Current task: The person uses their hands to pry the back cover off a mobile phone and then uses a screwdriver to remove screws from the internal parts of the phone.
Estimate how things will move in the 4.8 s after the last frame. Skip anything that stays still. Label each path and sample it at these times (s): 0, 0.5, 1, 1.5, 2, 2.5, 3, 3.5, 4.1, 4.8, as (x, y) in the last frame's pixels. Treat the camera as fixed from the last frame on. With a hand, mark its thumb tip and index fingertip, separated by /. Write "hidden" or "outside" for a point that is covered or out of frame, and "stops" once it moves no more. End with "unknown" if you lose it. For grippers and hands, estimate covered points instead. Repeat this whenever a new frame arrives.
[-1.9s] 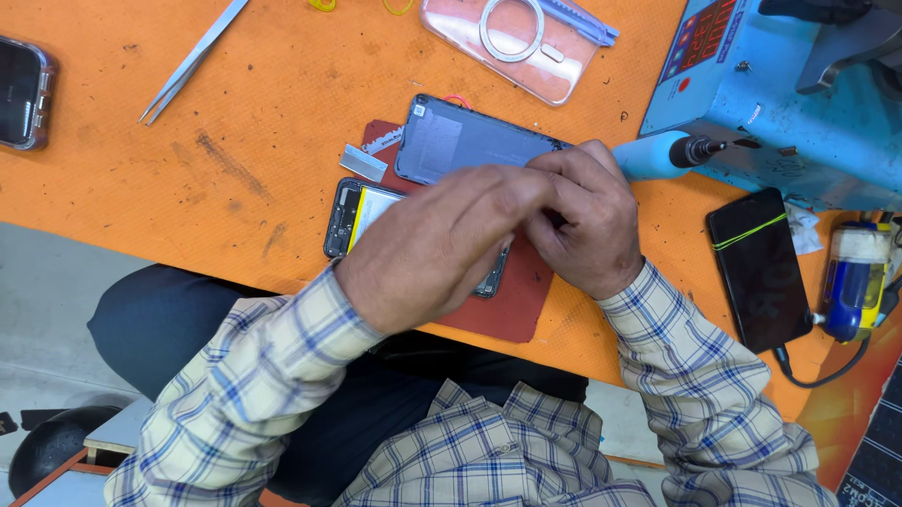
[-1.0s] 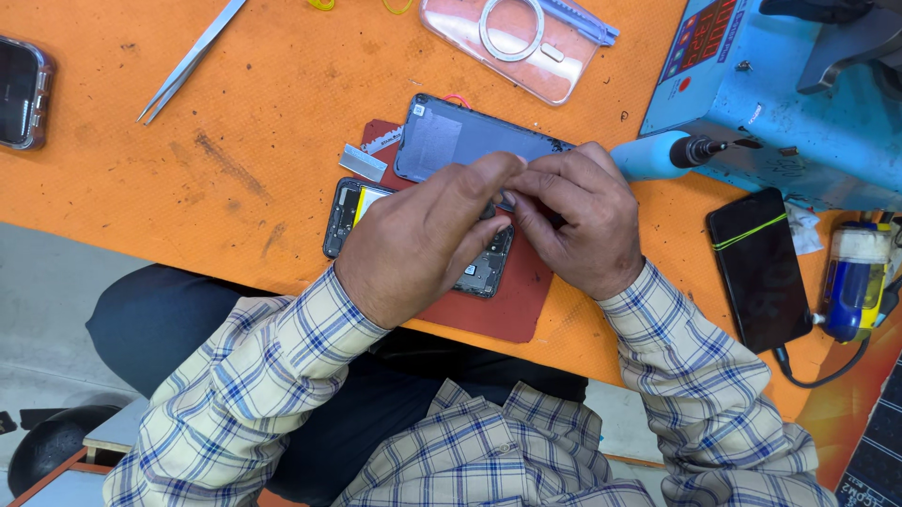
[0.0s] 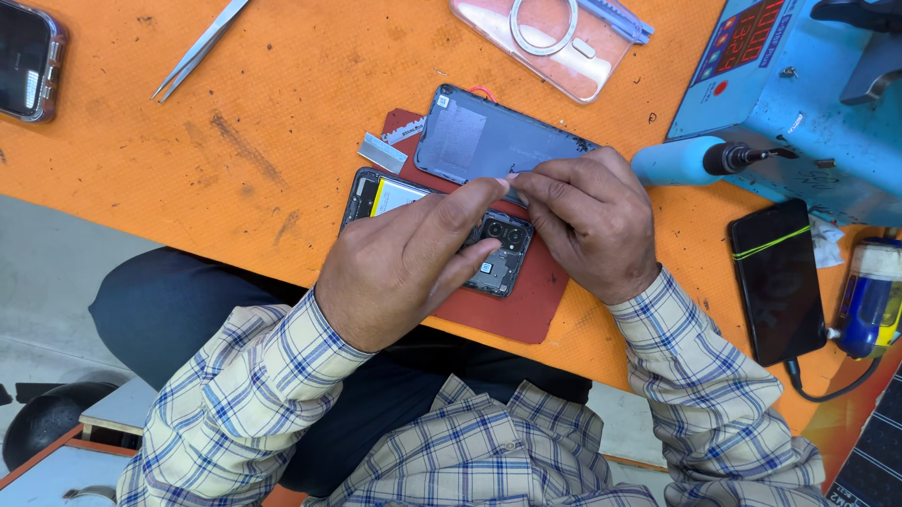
small dark precision screwdriver: hidden hidden hidden hidden hidden hidden hidden hidden (461, 235) (425, 222)
left hand: (498, 252)/(498, 174) (491, 256)/(488, 171) (496, 285)/(533, 232) (482, 279)/(519, 242) (496, 265)/(525, 227) (503, 259)/(517, 204) (505, 256)/(520, 193) (492, 260)/(507, 196) (490, 254)/(481, 179) (469, 230)/(441, 151)
right hand: (524, 196)/(518, 180) (523, 196)/(517, 180) (522, 199)/(514, 181) (526, 192)/(519, 176) (530, 191)/(523, 173) (528, 193)/(523, 174) (525, 195)/(522, 176) (525, 194)/(522, 174) (519, 216)/(514, 194) (486, 260)/(486, 234)

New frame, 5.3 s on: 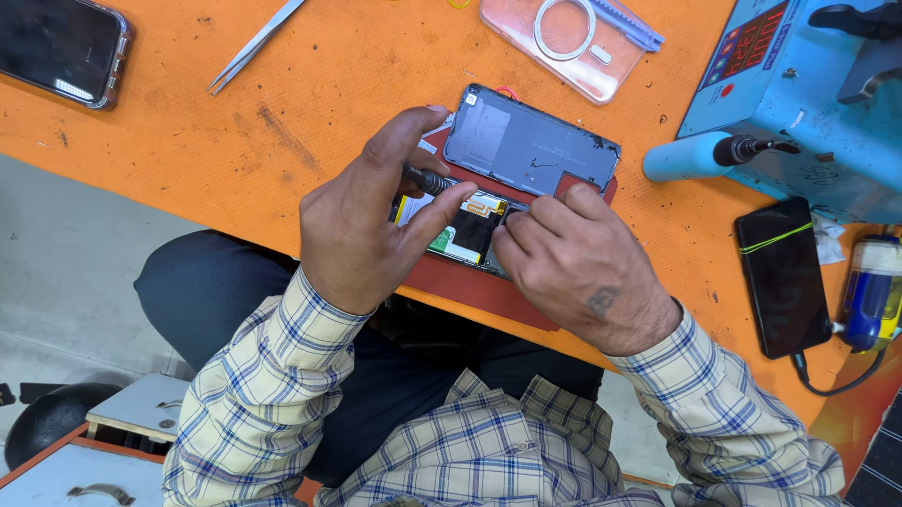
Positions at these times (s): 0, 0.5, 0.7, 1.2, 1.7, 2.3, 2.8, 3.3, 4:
small dark precision screwdriver: (427, 180) (410, 169) (405, 165) (397, 168) (393, 169) (426, 191) (455, 219) (462, 222) (465, 227)
left hand: (474, 192)/(435, 105) (463, 175)/(419, 88) (455, 174)/(407, 88) (446, 176)/(394, 94) (441, 172)/(383, 91) (468, 198)/(426, 120) (492, 233)/(470, 159) (497, 229)/(469, 168) (493, 232)/(469, 180)
right hand: (517, 252)/(520, 241) (505, 248)/(521, 249) (499, 238)/(517, 236) (488, 247)/(502, 238) (511, 246)/(511, 232) (524, 174)/(525, 157) (591, 466)/(587, 443) (644, 439)/(642, 423) (647, 410)/(644, 398)

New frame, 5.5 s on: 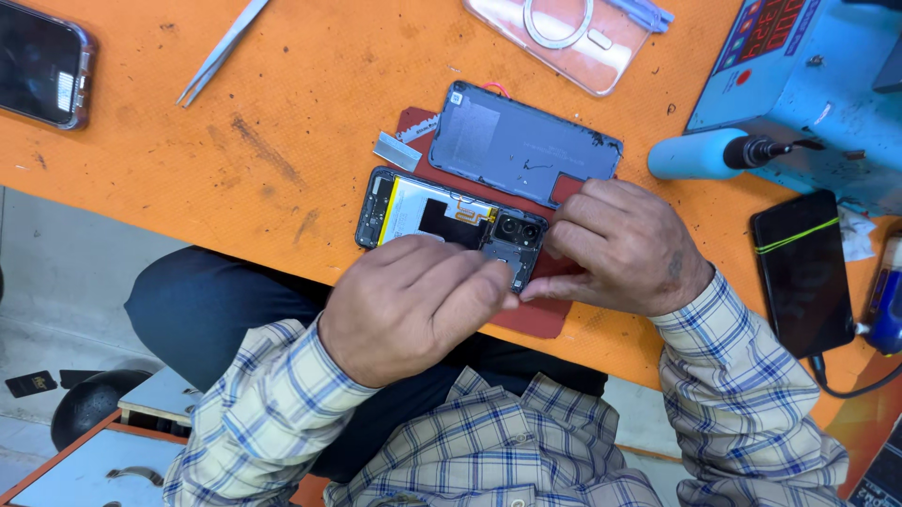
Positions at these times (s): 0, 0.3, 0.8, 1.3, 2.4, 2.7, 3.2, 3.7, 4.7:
small dark precision screwdriver: hidden hidden hidden hidden hidden (482, 260) (499, 253) hidden hidden
left hand: (509, 300)/(507, 264) (497, 300)/(518, 271) (502, 290)/(522, 255) (501, 287)/(519, 264) (504, 291)/(492, 245) (517, 272)/(484, 228) (532, 270)/(513, 217) (535, 315)/(567, 278) (534, 286)/(559, 251)
right hand: (533, 295)/(567, 251) (531, 307)/(563, 252) (555, 244)/(552, 230) (538, 252)/(533, 234) (520, 265)/(523, 241) (511, 265)/(519, 241) (538, 187)/(544, 173) (530, 181)/(529, 168) (548, 211)/(537, 187)

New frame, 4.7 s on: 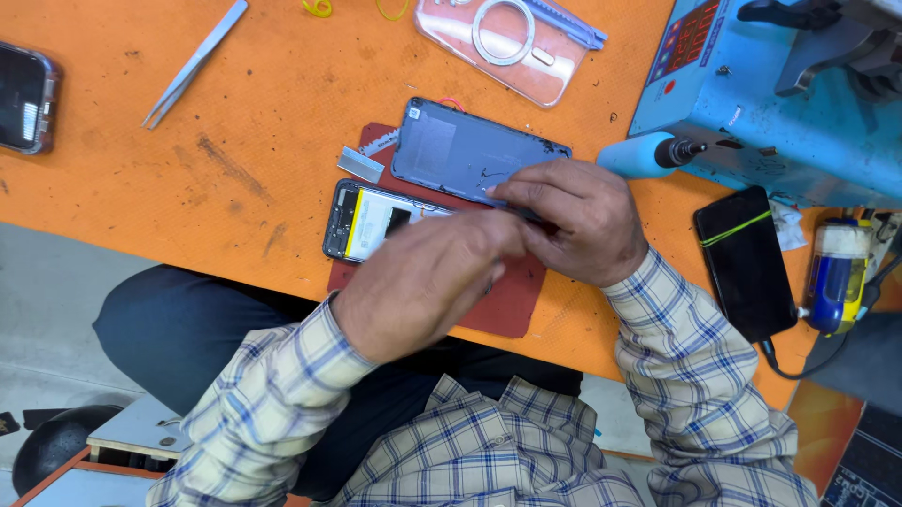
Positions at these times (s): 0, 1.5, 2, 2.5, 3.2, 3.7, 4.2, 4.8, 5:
small dark precision screwdriver: hidden (486, 253) (450, 248) (480, 260) hidden hidden hidden hidden hidden
left hand: (493, 279)/(510, 243) (496, 272)/(489, 223) (479, 258)/(458, 209) (499, 283)/(492, 222) (509, 290)/(522, 257) (492, 284)/(514, 250) (500, 309)/(533, 281) (495, 285)/(504, 252) (498, 294)/(513, 268)
right hand: (509, 214)/(495, 191) (510, 260)/(502, 229) (501, 201)/(508, 190) (494, 197)/(490, 183) (500, 194)/(491, 176) (503, 261)/(492, 229) (505, 272)/(489, 240) (506, 280)/(494, 239) (502, 273)/(495, 240)

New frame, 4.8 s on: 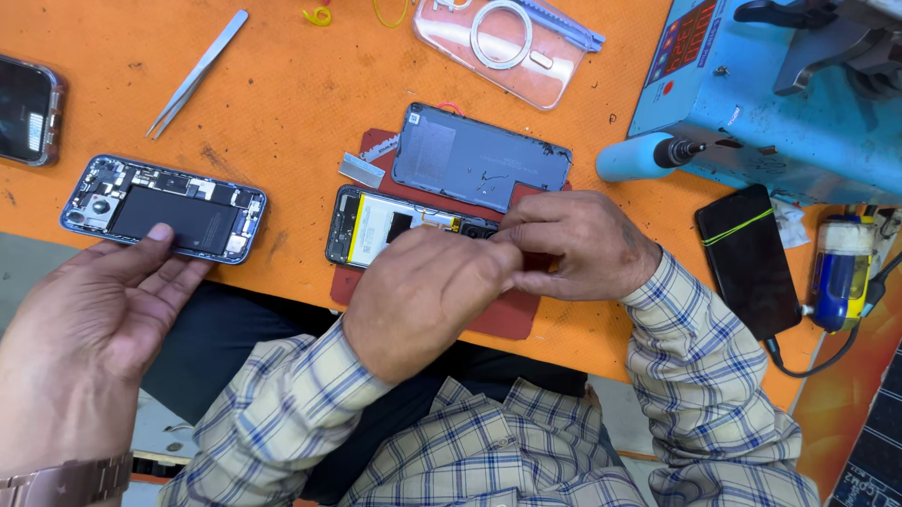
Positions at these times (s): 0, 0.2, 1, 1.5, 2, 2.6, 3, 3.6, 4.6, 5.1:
small dark precision screwdriver: hidden hidden hidden (488, 269) (484, 270) (439, 257) (430, 252) (446, 263) hidden hidden
left hand: (499, 290)/(508, 259) (501, 300)/(517, 275) (491, 292)/(506, 254) (501, 289)/(488, 247) (501, 288)/(488, 245) (471, 270)/(443, 228) (461, 266)/(432, 224) (473, 278)/(447, 232) (487, 300)/(481, 261) (502, 322)/(511, 295)
right hand: (509, 285)/(497, 244) (505, 278)/(497, 245) (504, 288)/(501, 250) (504, 288)/(501, 255) (504, 291)/(502, 259) (504, 292)/(501, 274) (518, 294)/(502, 271) (517, 205)/(525, 200) (502, 275)/(501, 250) (504, 283)/(496, 254)

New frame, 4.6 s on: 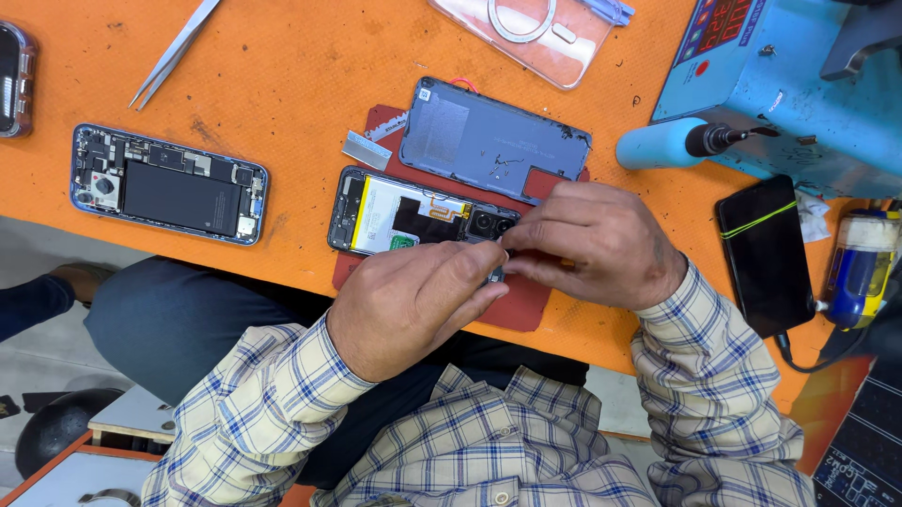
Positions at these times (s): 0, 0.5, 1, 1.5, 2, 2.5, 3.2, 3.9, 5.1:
small dark precision screwdriver: hidden hidden hidden hidden (452, 248) (430, 234) (456, 258) (479, 258) (424, 244)
left hand: (500, 295)/(496, 255) (516, 319)/(528, 291) (516, 308)/(527, 278) (516, 325)/(528, 299) (483, 270)/(455, 222) (467, 250)/(427, 207) (489, 271)/(453, 231) (497, 275)/(485, 238) (463, 258)/(426, 187)
right hand: (513, 267)/(513, 241) (515, 275)/(508, 245) (516, 273)/(507, 247) (516, 287)/(509, 257) (507, 296)/(508, 263) (516, 285)/(508, 257) (594, 311)/(627, 312) (683, 387)/(702, 376) (513, 306)/(524, 274)

